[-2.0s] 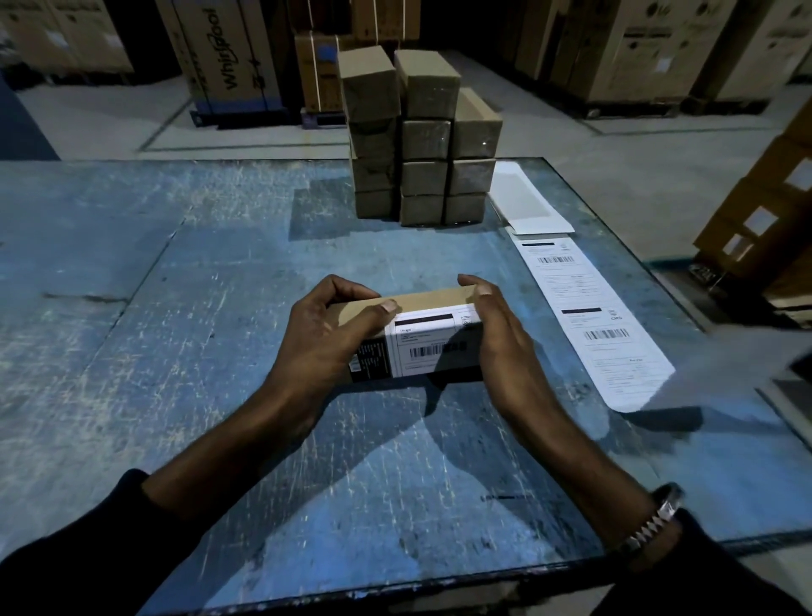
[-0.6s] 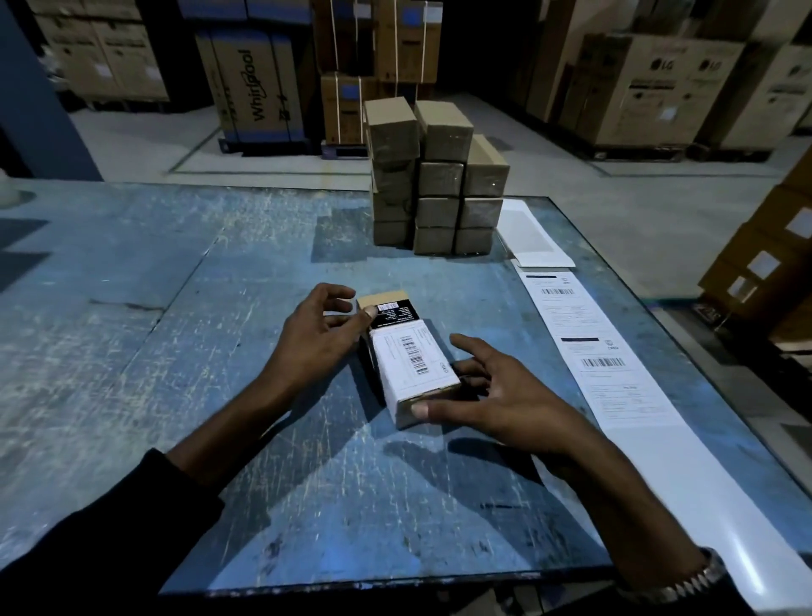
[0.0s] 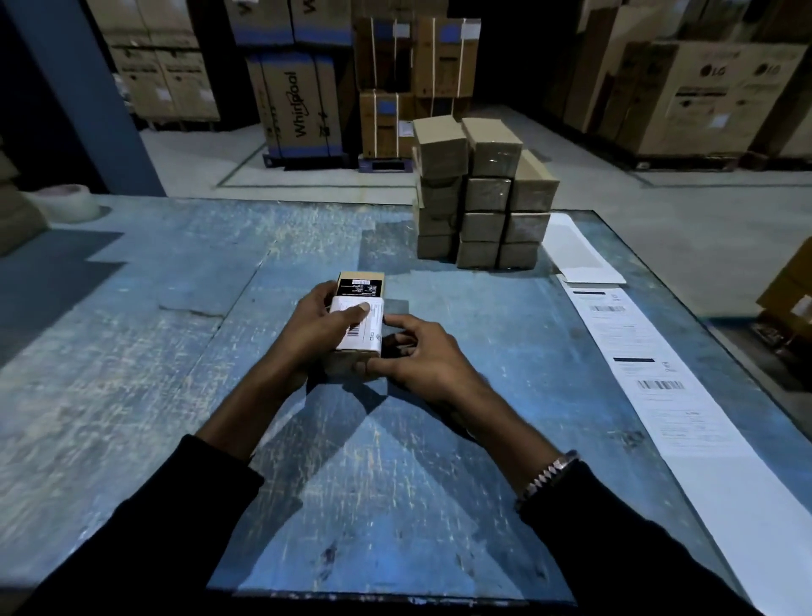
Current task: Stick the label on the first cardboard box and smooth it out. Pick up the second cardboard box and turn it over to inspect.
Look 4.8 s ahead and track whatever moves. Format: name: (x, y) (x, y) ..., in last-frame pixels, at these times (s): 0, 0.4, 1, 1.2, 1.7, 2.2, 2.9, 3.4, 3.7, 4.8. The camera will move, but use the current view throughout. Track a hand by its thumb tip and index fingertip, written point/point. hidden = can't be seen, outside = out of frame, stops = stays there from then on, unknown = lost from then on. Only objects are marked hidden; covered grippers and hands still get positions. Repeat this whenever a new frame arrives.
small cardboard box with black sticker: (357, 323) (344, 309) (334, 312) (323, 314) stops
small cardboard box with black sticker: (534, 182) (534, 182) (534, 182) (534, 182) (534, 182) (533, 180) (592, 264) (514, 378) (504, 389) (503, 407)
left hand: (364, 306)/(354, 288) (348, 291)/(330, 276) (333, 294)/(319, 269) (386, 294)/(387, 271) (468, 328)/(452, 332) (471, 326)/(455, 305) (465, 296)/(468, 288) (502, 311)/(488, 326) (501, 335)/(491, 330) (464, 439)/(473, 371)
right hand: (359, 367)/(374, 314) (338, 345)/(359, 304) (347, 354)/(355, 306) (396, 312)/(405, 294) (552, 169)/(575, 177) (537, 166)/(553, 185) (621, 277)/(637, 282) (529, 455)/(512, 418) (490, 462)/(512, 406) (553, 432)/(574, 370)

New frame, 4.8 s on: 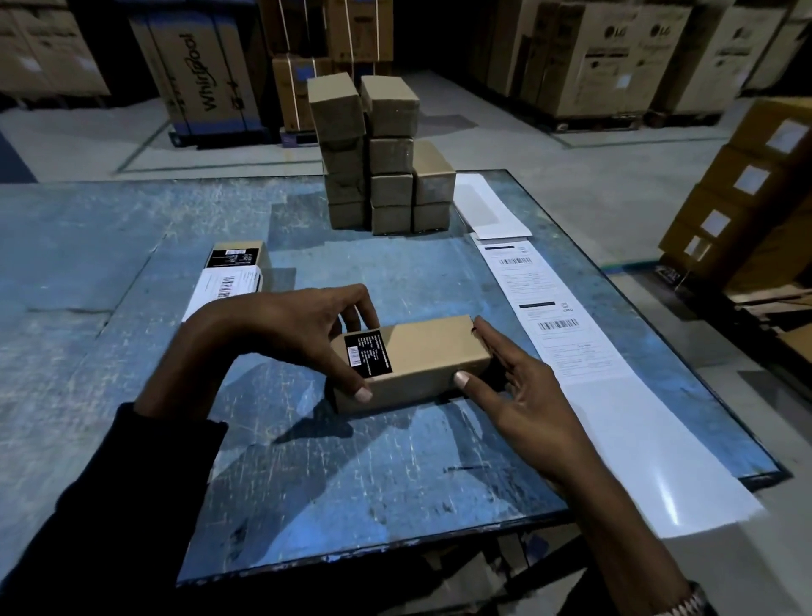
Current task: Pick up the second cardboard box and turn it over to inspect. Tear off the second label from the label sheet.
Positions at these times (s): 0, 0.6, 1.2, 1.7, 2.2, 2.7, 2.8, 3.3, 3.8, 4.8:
white shipping label with barcode: (567, 339) (567, 339) (567, 339) (567, 339) (598, 422) (597, 421) (593, 418) (581, 410) (584, 416) (604, 354)
long white strip of label sheet: (571, 345) (571, 345) (641, 392) (648, 435) (652, 431) (639, 419) (630, 413) (640, 419) (616, 406) (602, 398)
left hand: (368, 398)/(378, 333) (614, 430)/(587, 414) (657, 557)/(623, 597) (622, 542)/(614, 522) (625, 541)/(623, 510) (631, 538)/(624, 509) (628, 543)/(624, 516) (645, 513)/(635, 488) (636, 531)/(628, 515) (634, 476)/(615, 442)
right hand: (460, 380)/(476, 320) (588, 366)/(578, 339) (626, 483)/(598, 446) (650, 534)/(633, 508) (651, 526)/(633, 498) (643, 503)/(639, 502) (647, 481)/(643, 483) (645, 453)/(639, 459) (649, 434)/(652, 447) (645, 323)/(639, 330)

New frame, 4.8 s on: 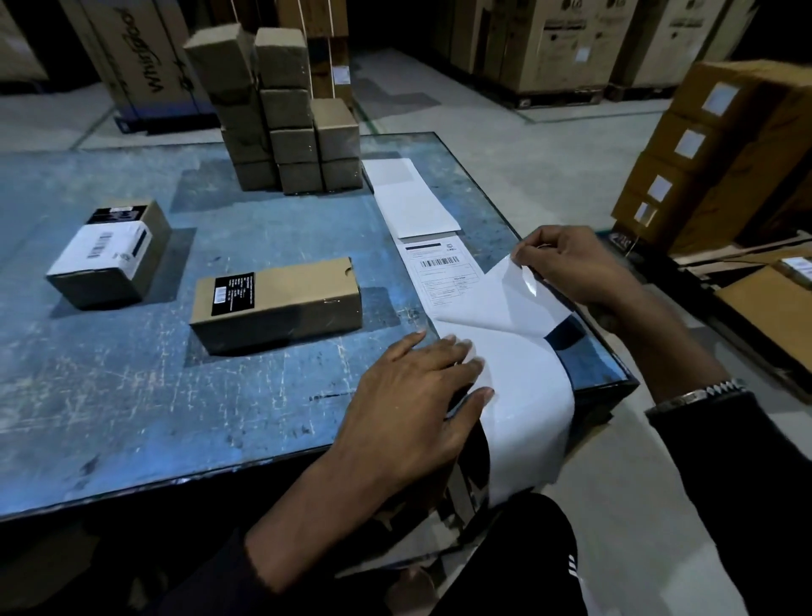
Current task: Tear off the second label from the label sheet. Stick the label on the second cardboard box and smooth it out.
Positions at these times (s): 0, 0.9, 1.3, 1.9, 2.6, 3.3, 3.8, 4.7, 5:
white shipping label with barcode: (511, 300) (547, 254) (583, 206) (397, 228) (326, 250) (329, 268) (332, 291) stops
long white strip of label sheet: (469, 324) (474, 322) (470, 320) (437, 283) stops
left hand: (484, 388)/(480, 364) (482, 401)/(478, 376) (489, 387)/(483, 369) (343, 195)/(377, 249) (257, 209)/(281, 222) (266, 208)/(274, 233) (263, 245)/(270, 261) (267, 249)/(276, 270) (270, 250)/(278, 269)
right hand: (520, 255)/(516, 262) (597, 202)/(595, 215) (623, 149)/(613, 158) (408, 200)/(408, 189) (365, 271)/(391, 263) (351, 306)/(360, 330) (343, 314)/(351, 337) (347, 317)/(349, 339) (351, 318)/(349, 340)

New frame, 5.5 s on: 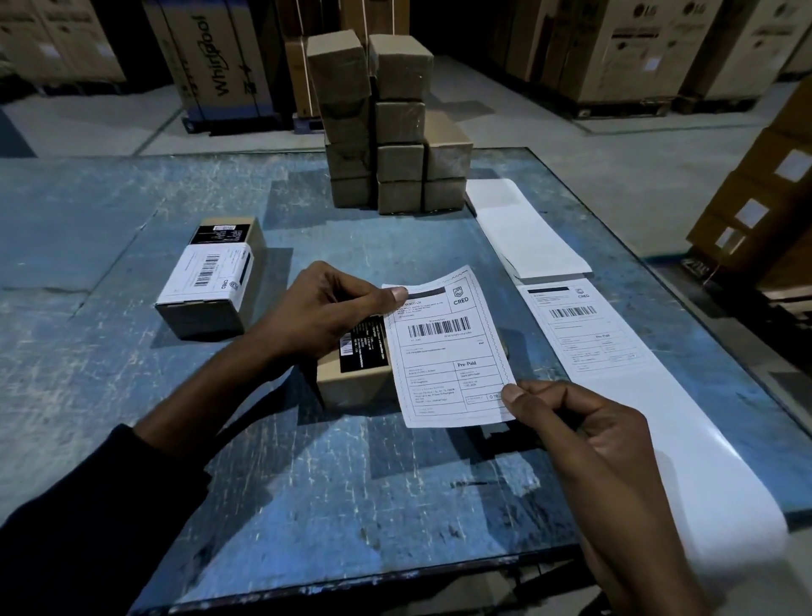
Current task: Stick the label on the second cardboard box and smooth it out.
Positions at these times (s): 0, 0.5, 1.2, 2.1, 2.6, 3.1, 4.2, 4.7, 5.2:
small cardboard box with black sticker: (384, 362) (384, 362) (384, 362) (397, 360) (388, 362) (404, 358) (410, 355) (403, 356) (425, 357)
white shipping label with barcode: (448, 348) (445, 354) (447, 355) (435, 351) (447, 317) (436, 356) (439, 359) (427, 350) (459, 361)
left hand: (398, 294)/(399, 314) (396, 301)/(397, 316) (398, 306)/(400, 327) (394, 297)/(394, 329) (377, 263)/(375, 323) (359, 253)/(383, 322) (361, 357)/(377, 320) (357, 357)/(373, 323) (374, 384)/(383, 326)
right hand: (507, 391)/(508, 422) (503, 391)/(507, 427) (532, 423)/(534, 452) (415, 356)/(440, 293) (346, 332)/(380, 274) (445, 331)/(478, 282) (444, 332)/(457, 280) (407, 346)/(419, 288) (481, 326)/(463, 287)

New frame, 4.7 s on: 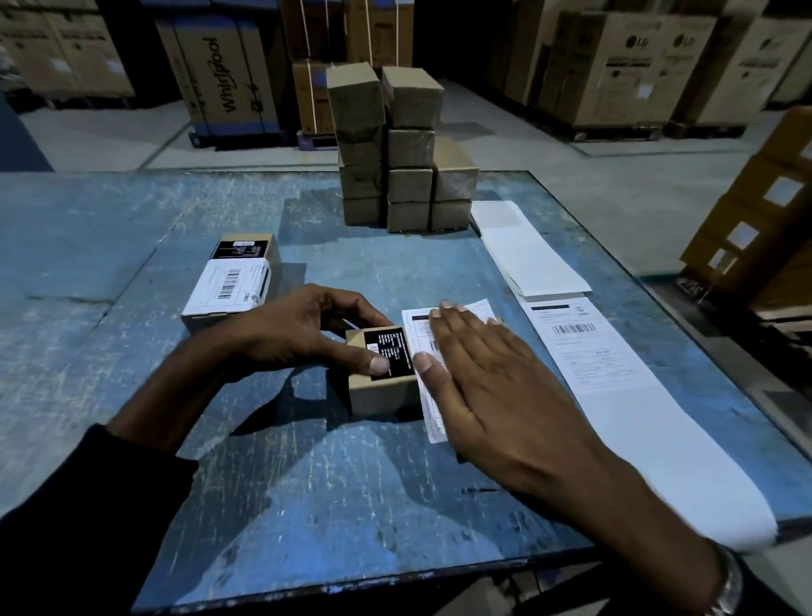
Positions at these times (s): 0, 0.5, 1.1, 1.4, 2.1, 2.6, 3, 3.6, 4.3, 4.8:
small cardboard box with black sticker: (416, 368) (437, 370) (429, 328) (415, 298) (393, 286) (405, 302) (400, 305) (391, 292) (397, 298) (383, 281)
white shipping label with barcode: (441, 362) (471, 373) (467, 343) (455, 301) (426, 291) (428, 305) (431, 304) (421, 288) (426, 299) (410, 278)
left hand: (375, 368)/(388, 336) (390, 394)/(398, 339) (380, 330)/(392, 286) (360, 302)/(371, 255) (360, 292)/(353, 256) (396, 263)/(367, 254) (403, 290)/(356, 252) (393, 273)/(336, 255) (393, 276)/(338, 245) (371, 255)/(340, 267)
right hand: (425, 358)/(432, 304) (492, 340)/(474, 304) (534, 295)/(476, 299) (503, 232)/(465, 258) (445, 274)/(437, 253) (442, 283)/(440, 264) (440, 271)/(441, 272) (438, 327)/(434, 268) (406, 302)/(438, 282) (414, 341)/(429, 275)

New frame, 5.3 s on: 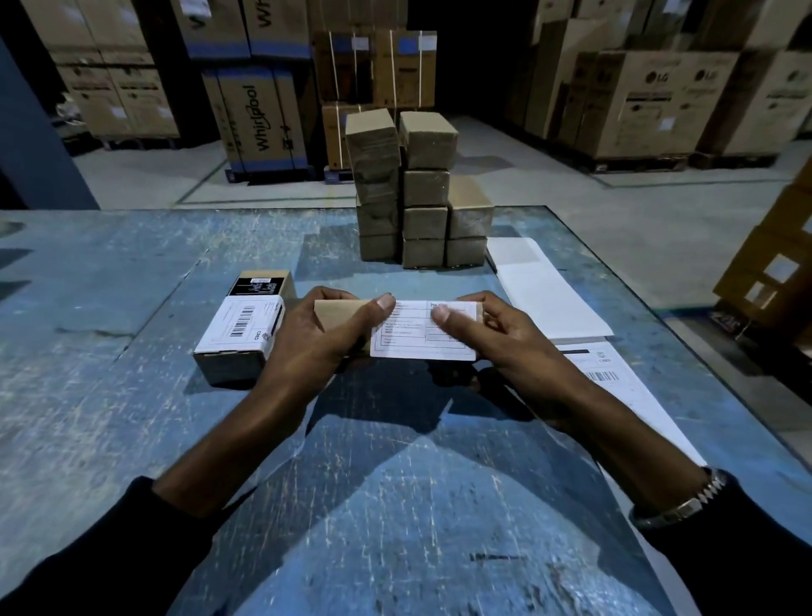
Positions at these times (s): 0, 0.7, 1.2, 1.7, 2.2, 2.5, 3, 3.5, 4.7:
small cardboard box with black sticker: (398, 328) (422, 312) (408, 307) (414, 304) (397, 295) (402, 305) (404, 302) (424, 298) (422, 293)
white shipping label with barcode: (424, 329) (450, 308) (437, 294) (442, 288) (421, 272) (431, 286) (431, 290) (454, 286) (453, 292)
left hand: (387, 303)/(363, 313) (408, 371)/(378, 294) (409, 325)/(367, 300) (412, 323)/(371, 299) (389, 310)/(361, 293) (404, 304)/(356, 282) (414, 310)/(346, 272) (407, 311)/(370, 272) (398, 318)/(357, 263)
right hand: (438, 311)/(445, 321) (468, 302)/(459, 303) (457, 293)/(457, 288) (439, 302)/(462, 271) (475, 277)/(465, 254) (451, 302)/(469, 276) (457, 303)/(475, 275) (436, 312)/(485, 270) (505, 254)/(495, 257)

